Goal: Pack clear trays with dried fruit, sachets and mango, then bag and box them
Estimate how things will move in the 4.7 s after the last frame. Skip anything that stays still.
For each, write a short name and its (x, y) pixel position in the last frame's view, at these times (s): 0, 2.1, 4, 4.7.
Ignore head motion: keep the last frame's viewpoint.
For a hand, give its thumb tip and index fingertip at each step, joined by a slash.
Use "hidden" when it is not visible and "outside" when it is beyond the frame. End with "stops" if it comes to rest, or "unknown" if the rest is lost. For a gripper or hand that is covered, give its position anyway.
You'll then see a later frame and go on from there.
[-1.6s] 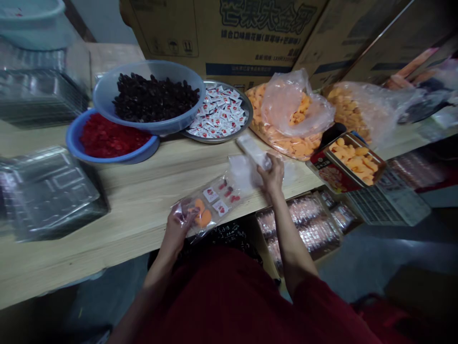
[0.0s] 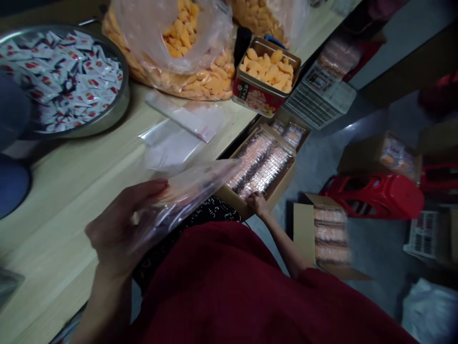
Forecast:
bagged snack tray: (185, 196) (253, 198) hidden hidden
left hand: (159, 201)/(160, 187) (250, 196)/(252, 198) outside outside
right hand: (250, 201)/(249, 197) (254, 185)/(255, 184) unknown

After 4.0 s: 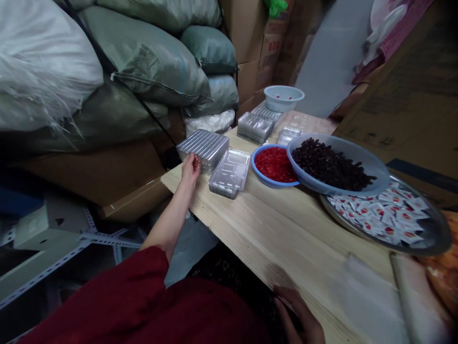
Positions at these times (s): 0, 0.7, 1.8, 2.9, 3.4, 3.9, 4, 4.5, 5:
left hand: (195, 150)/(193, 155) (195, 152)/(194, 156) (250, 235)/(242, 241) (311, 155)/(310, 151) (324, 160)/(323, 159) (309, 253)/(304, 255) (313, 238)/(309, 240) (276, 174)/(272, 172) (282, 172)/(279, 171)

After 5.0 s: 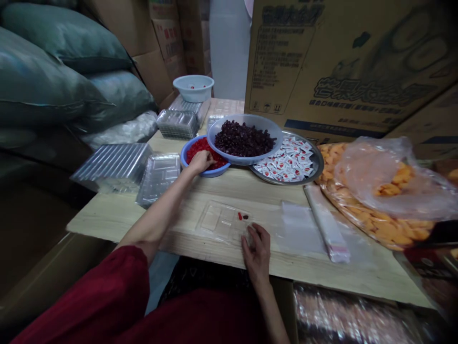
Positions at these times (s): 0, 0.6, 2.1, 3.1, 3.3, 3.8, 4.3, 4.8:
red dried fruit chunk: hidden hidden hidden (204, 160) (234, 213) (239, 235) stops
left hand: (215, 161)/(211, 161) (241, 147)/(243, 146) (208, 161)/(207, 161) (210, 162)/(208, 160) (233, 214)/(235, 209) (239, 235)/(244, 236) (230, 225)/(235, 223) (217, 223)/(221, 222)
right hand: (246, 238)/(249, 228) (248, 238)/(250, 228) (249, 238)/(249, 228) (252, 238)/(251, 229) (255, 237)/(252, 229) (255, 237)/(252, 230) (286, 174)/(286, 168) (274, 166)/(274, 168)

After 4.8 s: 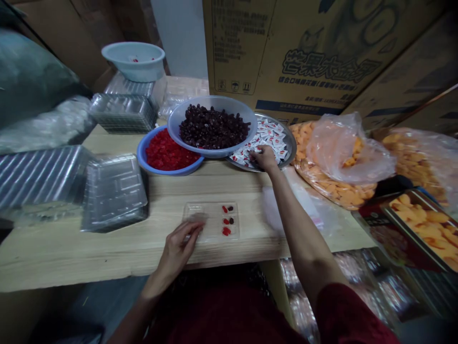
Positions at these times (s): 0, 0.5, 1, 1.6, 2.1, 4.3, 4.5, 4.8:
white and red sachet: hidden (248, 153) (209, 205) (211, 212) (211, 208) stops
white and red sachet: hidden (251, 155) (230, 209) (227, 224) (211, 226) stops
left hand: (199, 231)/(204, 227) (204, 229)/(208, 225) (212, 208)/(210, 206) (217, 220)/(216, 213) (207, 228)/(205, 232) (209, 235)/(210, 227) (214, 232)/(215, 224) (216, 228)/(216, 221)
right hand: (251, 154)/(251, 157) (246, 156)/(248, 156) (224, 213)/(224, 210) (225, 227)/(229, 225) (226, 234)/(223, 231) (368, 150)/(365, 152) (380, 153)/(380, 154) (375, 149)/(380, 151)

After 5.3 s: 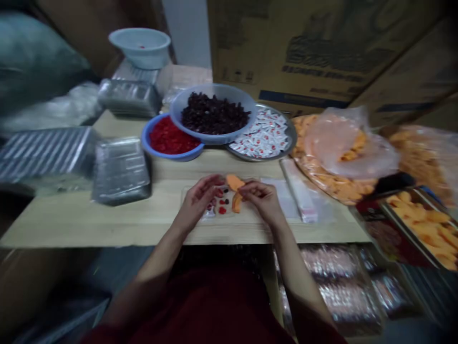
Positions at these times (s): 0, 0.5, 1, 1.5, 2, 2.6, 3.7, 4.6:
clear compartment tray: (208, 203) (208, 203) (208, 203) (208, 203) (208, 203) (201, 202) stops
orange mango slice: (235, 182) (184, 193) (192, 197) (188, 192) stops
orange mango slice: (237, 202) (216, 214) (217, 219) (209, 216) (183, 202) hidden (183, 201) (183, 201)
left hand: (217, 190)/(219, 180) (186, 198)/(188, 189) (187, 203)/(196, 198) (201, 208)/(204, 199) (181, 202)/(177, 198) (187, 200)/(193, 189) (121, 196)/(117, 201) (121, 193)/(122, 200)
right hand: (244, 192)/(244, 190) (219, 206)/(220, 197) (221, 210)/(222, 203) (212, 207)/(212, 201) (196, 194)/(189, 190) (196, 195)/(190, 193) (203, 208)/(201, 203) (161, 213)/(159, 210)

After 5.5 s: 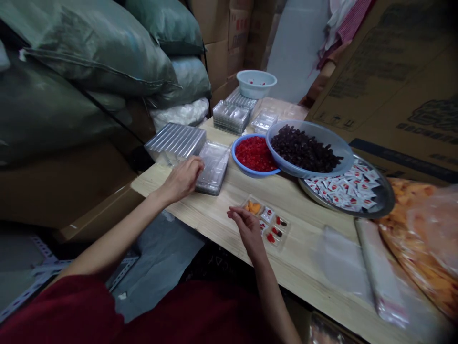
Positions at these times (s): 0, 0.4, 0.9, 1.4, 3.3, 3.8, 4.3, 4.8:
clear compartment tray: (265, 222) (265, 222) (266, 222) (264, 215) hidden hidden hidden (275, 230)
clear tray lid: (208, 168) (248, 221) (266, 221) (264, 214) hidden hidden hidden (276, 230)
dark raisin: (283, 224) (283, 224) (283, 224) hidden hidden hidden hidden (292, 219)
red dried fruit piece: (275, 230) (275, 230) (275, 230) (275, 230) hidden hidden hidden (292, 232)
dark raisin: (279, 234) (279, 234) (279, 234) hidden hidden hidden hidden (297, 232)
red dried fruit chunk: (270, 238) (270, 238) (270, 238) (270, 238) hidden hidden hidden (295, 244)
white and red sachet: (268, 214) (268, 214) (268, 214) (268, 214) hidden hidden hidden (277, 219)
white and red sachet: (262, 226) (262, 226) (262, 226) (262, 226) hidden hidden hidden (281, 240)
orange mango slice: (255, 206) (255, 206) (255, 206) (255, 206) hidden hidden hidden (265, 223)
orange mango slice: (250, 209) (250, 209) (250, 209) (250, 209) hidden hidden hidden (266, 240)
left hand: (200, 175)/(204, 174) (236, 234)/(240, 236) (248, 208)/(245, 198) (247, 203)/(245, 202) unknown
right hand: (234, 212)/(230, 208) (258, 219)/(260, 204) (290, 226)/(292, 217) (285, 213)/(284, 208) (325, 262)/(332, 263) (315, 257)/(325, 258) (327, 266)/(325, 263) (326, 258)/(328, 276)

